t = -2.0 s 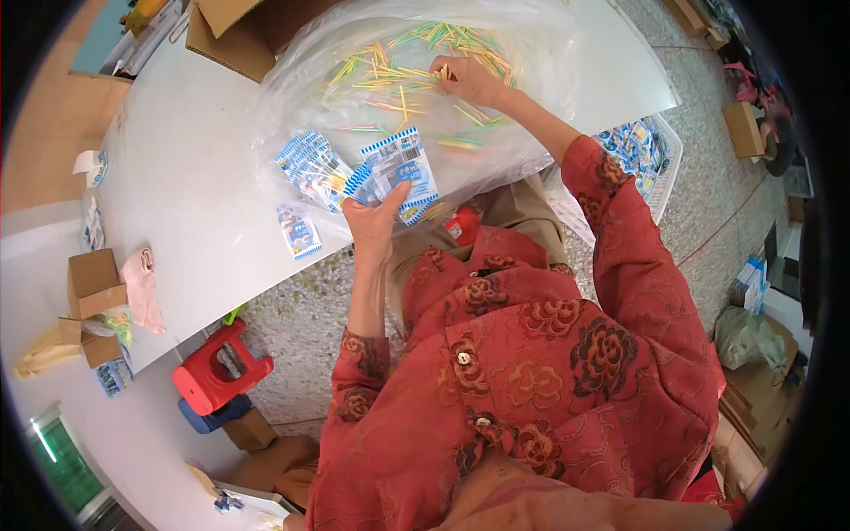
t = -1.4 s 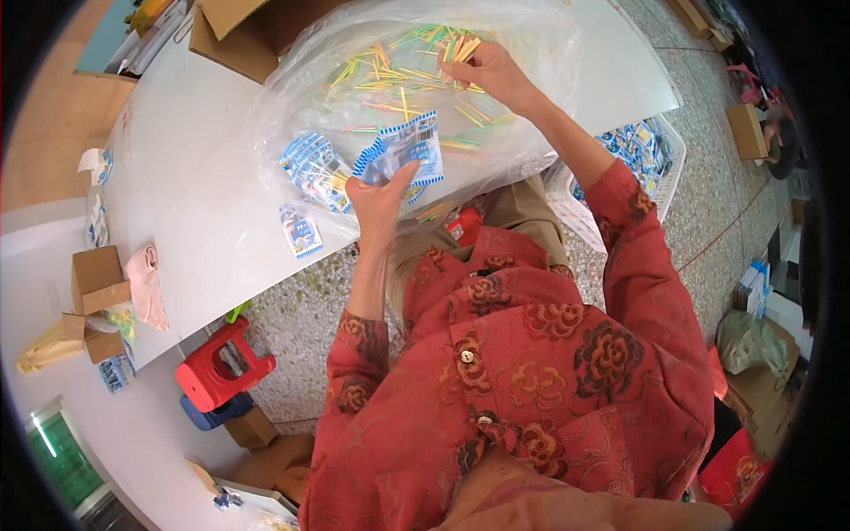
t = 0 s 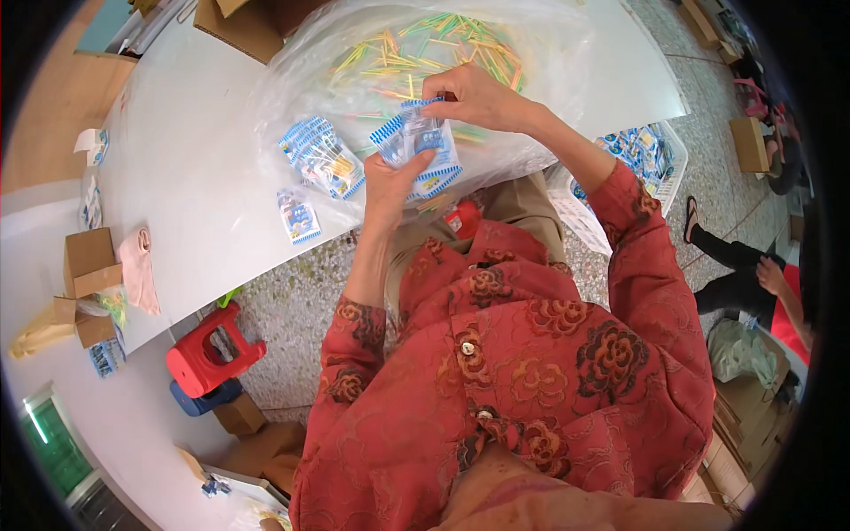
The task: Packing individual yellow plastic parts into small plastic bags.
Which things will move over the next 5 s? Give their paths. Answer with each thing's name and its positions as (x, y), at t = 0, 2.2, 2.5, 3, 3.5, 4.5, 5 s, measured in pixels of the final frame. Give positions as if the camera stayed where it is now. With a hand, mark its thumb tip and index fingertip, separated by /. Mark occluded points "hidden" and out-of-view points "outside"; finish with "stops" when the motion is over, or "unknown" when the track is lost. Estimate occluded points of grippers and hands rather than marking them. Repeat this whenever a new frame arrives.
stack of blue and white plastic bags: (414, 154) (403, 164) (403, 161) (408, 156) (420, 147) (422, 139) (394, 144)
small blue and white plastic bag: (428, 137) (407, 153) (407, 152) (412, 147) (428, 139) (435, 130) (425, 94)
bunch of yellow plastic sticks: hidden (459, 70) (456, 69) (493, 68) (492, 56) (434, 97) (418, 104)
left hand: (428, 154)/(423, 139) (420, 163)/(407, 144) (418, 162)/(406, 144) (422, 161)/(410, 141) (436, 150)/(427, 135) (441, 137)/(432, 116) (407, 145)/(396, 123)
right hand: (426, 114)/(438, 111) (464, 81)/(468, 68) (465, 73)/(463, 65) (483, 76)/(494, 75) (474, 72)/(471, 66) (449, 75)/(435, 62) (451, 61)/(443, 57)

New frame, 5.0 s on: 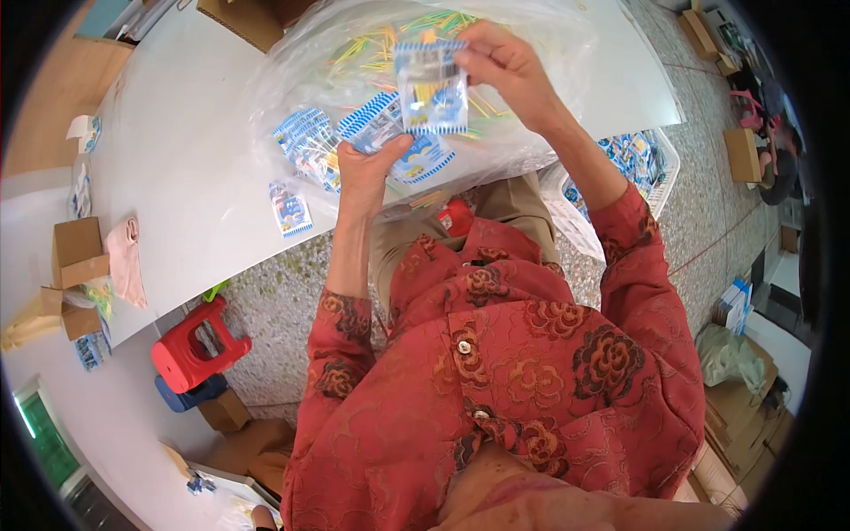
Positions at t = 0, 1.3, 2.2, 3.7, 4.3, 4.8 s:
stack of blue and white plastic bags: (394, 137) (343, 181) (371, 158) (380, 153) (393, 162) (391, 163)
small blue and white plastic bag: (432, 88) (318, 146) stops
small blue and white plastic bag: hidden (347, 179) (378, 152) (386, 151) (404, 157) (401, 159)
bunch of yellow plastic sticks: (424, 97) hidden (325, 156) stops
left hand: (407, 139)/(398, 116) (352, 179)/(347, 173) (380, 163)/(376, 150) (404, 162)/(394, 142) (413, 172)/(404, 154) (412, 173)/(401, 152)
right hand: (458, 57)/(450, 52) (354, 151)/(343, 132) (385, 133)/(390, 128) (417, 152)/(407, 141) (436, 116)/(427, 114) (517, 27)/(509, 11)

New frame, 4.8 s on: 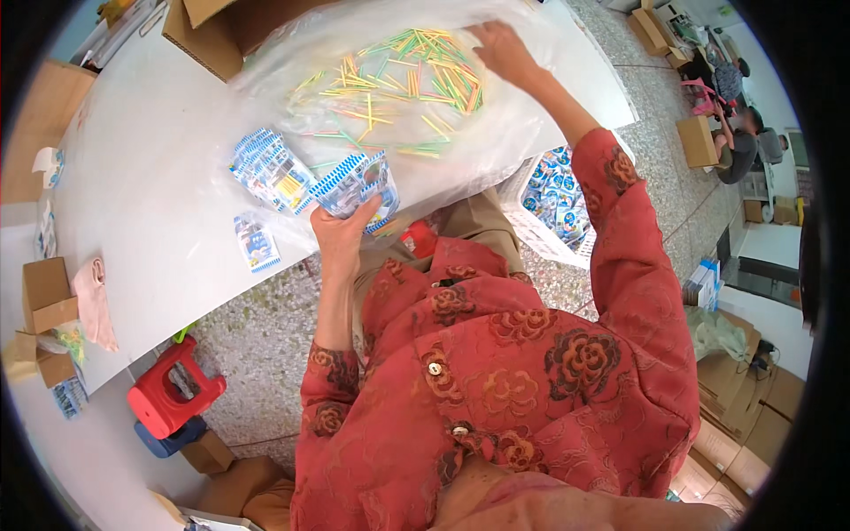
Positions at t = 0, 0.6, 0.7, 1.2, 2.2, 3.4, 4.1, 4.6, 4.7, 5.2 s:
stack of blue and white plastic bags: (355, 190) (369, 189) (366, 188) (368, 189) (364, 189) (375, 187) (381, 186) (386, 185) (392, 182) (396, 171)
small blue and white plastic bag: (365, 186) (381, 186) (378, 185) (380, 185) (375, 185) (386, 184) (393, 183) (398, 183) (403, 180) (406, 170)
bunch of yellow and green plastic sticks: hidden (474, 97) (464, 96) (457, 83) (429, 82) (459, 78) (464, 88) (452, 98) (452, 96) (451, 117)
right hand: (473, 44)/(464, 30) (484, 97)/(475, 91) (477, 99)/(469, 96) (459, 88)/(465, 87) (440, 89)/(438, 87) (448, 78)/(442, 78) (433, 94)/(441, 88) (429, 99)/(434, 91) (433, 97)/(435, 91) (444, 76)/(423, 83)

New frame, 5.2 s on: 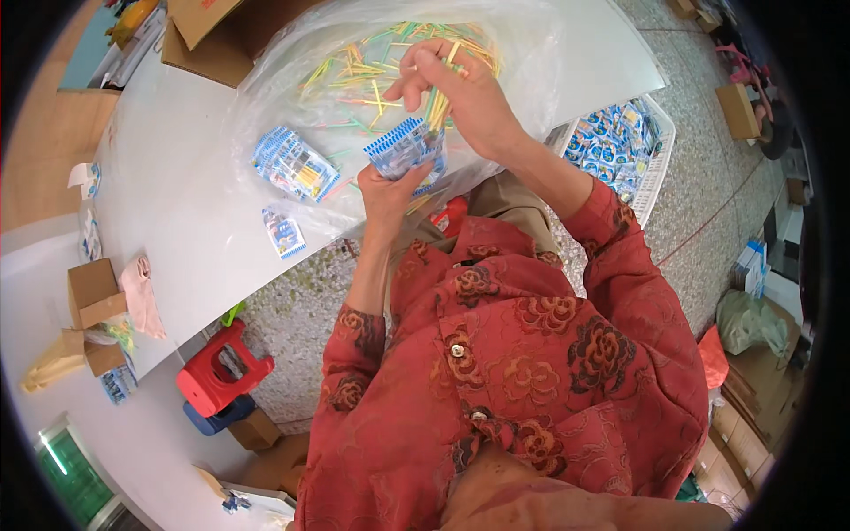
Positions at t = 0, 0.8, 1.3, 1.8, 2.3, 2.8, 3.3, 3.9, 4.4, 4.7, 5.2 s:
stack of blue and white plastic bags: (405, 153) (404, 162) (404, 159) (404, 161) (404, 163) (407, 165) (408, 167) (403, 168) (410, 169) stops
small blue and white plastic bag: (416, 151) (417, 161) (416, 154) (417, 159) (417, 161) (420, 163) (421, 165) stops
bunch of yellow and green plastic sticks: (440, 96) (431, 110) (423, 116) (422, 111) (422, 110) (418, 112) (417, 117) (431, 122) (430, 116) (419, 123) (421, 122)
left hand: (426, 165)/(418, 144) (425, 172)/(414, 149) (424, 173)/(417, 154) (424, 176)/(416, 154) (425, 173)/(419, 153) (427, 177)/(421, 155) (427, 180)/(419, 157) (422, 180)/(416, 158) (430, 183)/(420, 157) stops
right hand: (424, 55)/(407, 65) (414, 80)/(405, 95) (389, 98)/(385, 114) (396, 77)/(388, 100) (401, 69)/(388, 91) (398, 71)/(383, 92) (395, 81)/(382, 100) (409, 87)/(400, 107) (413, 72)/(395, 99) (396, 87)/(384, 111) (399, 86)/(384, 110)

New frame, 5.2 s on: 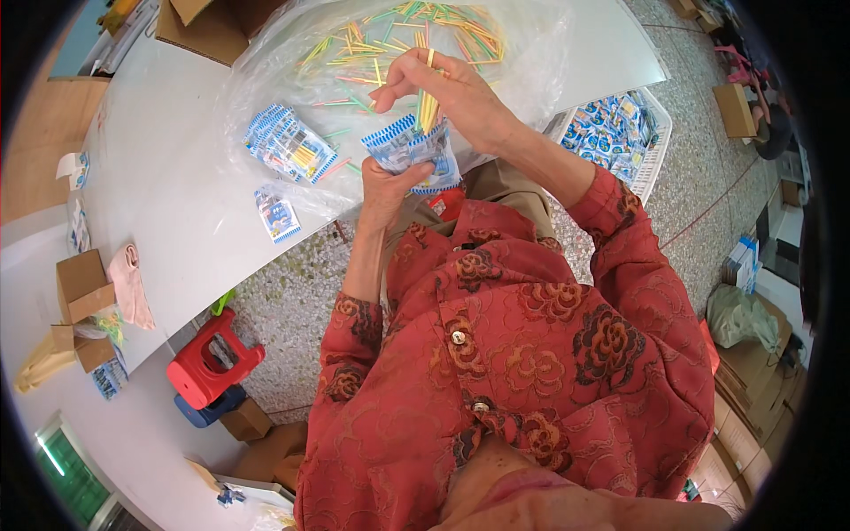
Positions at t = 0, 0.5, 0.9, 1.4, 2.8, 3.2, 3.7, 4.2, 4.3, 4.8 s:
stack of blue and white plastic bags: (410, 153) (415, 156) (410, 151) (396, 133) (366, 131) (373, 134) (364, 150) (360, 152) (360, 150) (370, 146)
small blue and white plastic bag: (425, 151) (431, 156) (426, 151) (410, 132) (407, 99) (400, 105) (380, 131) (382, 133) (382, 131) (398, 128)
bunch of yellow and green plastic sticks: (426, 100) (439, 100) (434, 105) (403, 102) (407, 109) (399, 114) (380, 141) (381, 142) (381, 141) (399, 136)
a few yellow plastic sticks: hidden hidden hidden hidden hidden hidden hidden (416, 45) (419, 35) (381, 79)
left hand: (430, 167)/(420, 141) (436, 172)/(426, 142) (429, 166)/(418, 139) (416, 144)/(408, 122) (364, 125)/(363, 117) (376, 130)/(376, 120) (386, 153)/(373, 139) (383, 154)/(372, 140) (383, 154)/(372, 138) (396, 150)/(386, 137)
right hand: (405, 62)/(388, 87) (417, 58)/(397, 80) (413, 71)/(398, 97) (380, 95)/(360, 102) (415, 70)/(408, 67) (411, 78)/(404, 75) (427, 66)/(419, 57) (430, 48)/(422, 47) (428, 43)/(425, 41) (393, 79)/(379, 74)

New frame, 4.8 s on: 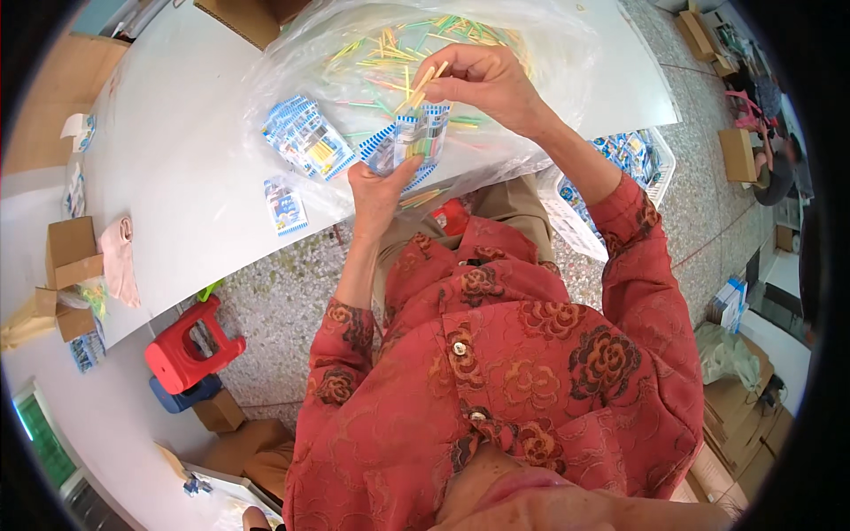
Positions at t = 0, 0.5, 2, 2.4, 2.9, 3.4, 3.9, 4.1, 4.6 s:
stack of blue and white plastic bags: (392, 151) (391, 151) (344, 191) (321, 204) (359, 171) (369, 165) (372, 168) (374, 171) (377, 185)
small blue and white plastic bag: (422, 138) (418, 144) (373, 112) (330, 138) (313, 143) stops
small blue and white plastic bag: hidden hidden (348, 192) (324, 204) (362, 164) (377, 159) (381, 162) (384, 163) (394, 191)
bunch of yellow and green plastic sticks: (421, 146) (419, 146) (376, 119) (333, 144) (328, 148) (322, 154) (322, 154) (322, 154) hidden
a few yellow plastic sticks: (421, 88) (418, 107) (371, 120) (328, 146) hidden hidden hidden hidden hidden
left hand: (417, 159)/(409, 145) (416, 159)/(408, 143) (346, 190)/(340, 179) (324, 199)/(318, 190) (369, 172)/(363, 160) (379, 165)/(372, 155) (384, 171)/(380, 160) (391, 173)/(384, 158) (391, 185)/(380, 165)
right hand: (432, 89)/(420, 82) (424, 115)/(414, 111) (384, 92)/(380, 92) (329, 119)/(324, 104) (366, 146)/(378, 141) (385, 149)/(392, 137) (394, 153)/(387, 136) (402, 153)/(391, 127) (409, 178)/(409, 162)

